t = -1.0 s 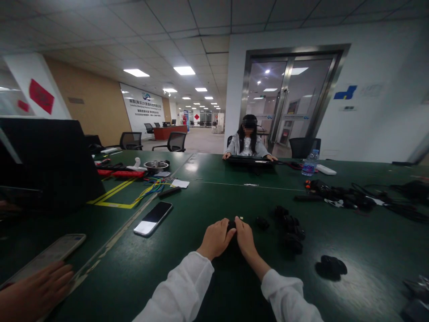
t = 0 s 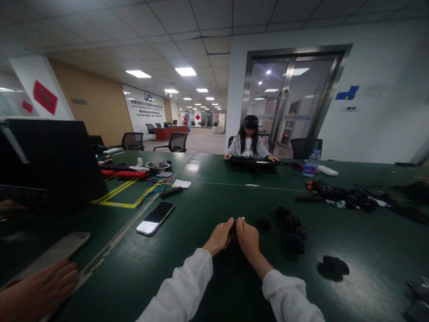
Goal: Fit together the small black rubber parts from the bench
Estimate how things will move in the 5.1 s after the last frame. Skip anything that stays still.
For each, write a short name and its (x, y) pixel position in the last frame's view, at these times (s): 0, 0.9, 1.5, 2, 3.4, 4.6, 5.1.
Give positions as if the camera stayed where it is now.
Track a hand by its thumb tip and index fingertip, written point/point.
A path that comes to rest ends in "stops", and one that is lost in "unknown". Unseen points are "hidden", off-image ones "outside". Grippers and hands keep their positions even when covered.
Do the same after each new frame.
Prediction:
black rubber part assembly: (234, 227) (226, 223) (228, 222) (228, 227) (226, 223) (228, 219) (226, 219)
right hand: (238, 220)/(234, 229) (234, 220)/(231, 223) (235, 220)/(231, 226) (232, 224)/(228, 222) (231, 229)/(228, 217) (233, 225)/(232, 214) (233, 225)/(231, 215)

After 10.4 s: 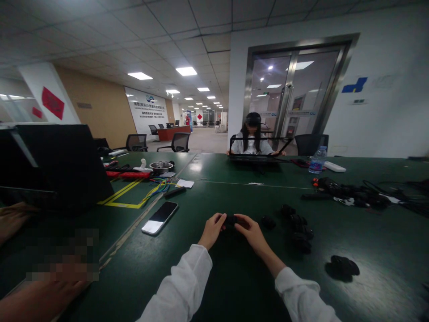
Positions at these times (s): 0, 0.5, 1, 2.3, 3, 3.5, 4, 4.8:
black rubber part assembly: (231, 221) (229, 220) (233, 218) (231, 222) (231, 227) (226, 225) (226, 227) (316, 225)
left hand: (225, 215)/(228, 219) (223, 214)/(226, 214) (221, 215)/(223, 212) (229, 227)/(229, 215) (226, 233)/(232, 219) (221, 228)/(227, 217) (223, 226)/(226, 219) (219, 217)/(220, 212)
right hand: (236, 225)/(234, 215) (237, 224)/(235, 215) (240, 219)/(240, 214) (240, 227)/(235, 216) (237, 234)/(231, 219) (226, 234)/(224, 220) (227, 236)/(224, 222) (313, 223)/(316, 217)

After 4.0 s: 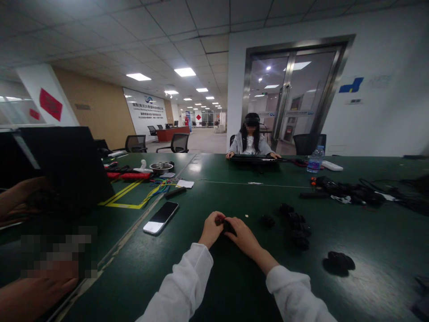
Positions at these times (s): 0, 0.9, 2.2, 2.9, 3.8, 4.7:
black rubber part assembly: (226, 225) (313, 223) (322, 237) stops
black rubber part assembly: (267, 220) (267, 220) (229, 222) (231, 224) (235, 222) (234, 228)
left hand: (224, 225)/(226, 218) (219, 216)/(220, 212) (233, 230)/(233, 217) (235, 230)/(238, 218) (238, 225)/(240, 216) (235, 219)/(237, 222)
right hand: (227, 234)/(224, 221) (311, 220)/(314, 216) (236, 223)/(234, 220) (237, 218)/(234, 223) (238, 216)/(236, 225) (236, 219)/(234, 227)

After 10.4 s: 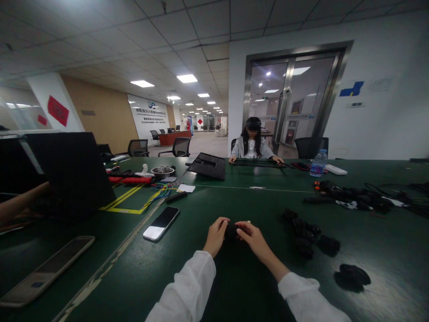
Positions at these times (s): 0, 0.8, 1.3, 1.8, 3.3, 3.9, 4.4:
left hand: (227, 221)/(231, 222) (234, 233)/(232, 219) (232, 227)/(230, 218) (231, 225)/(228, 218) (227, 221)/(231, 222) (228, 230)/(231, 220) (233, 229)/(231, 218)

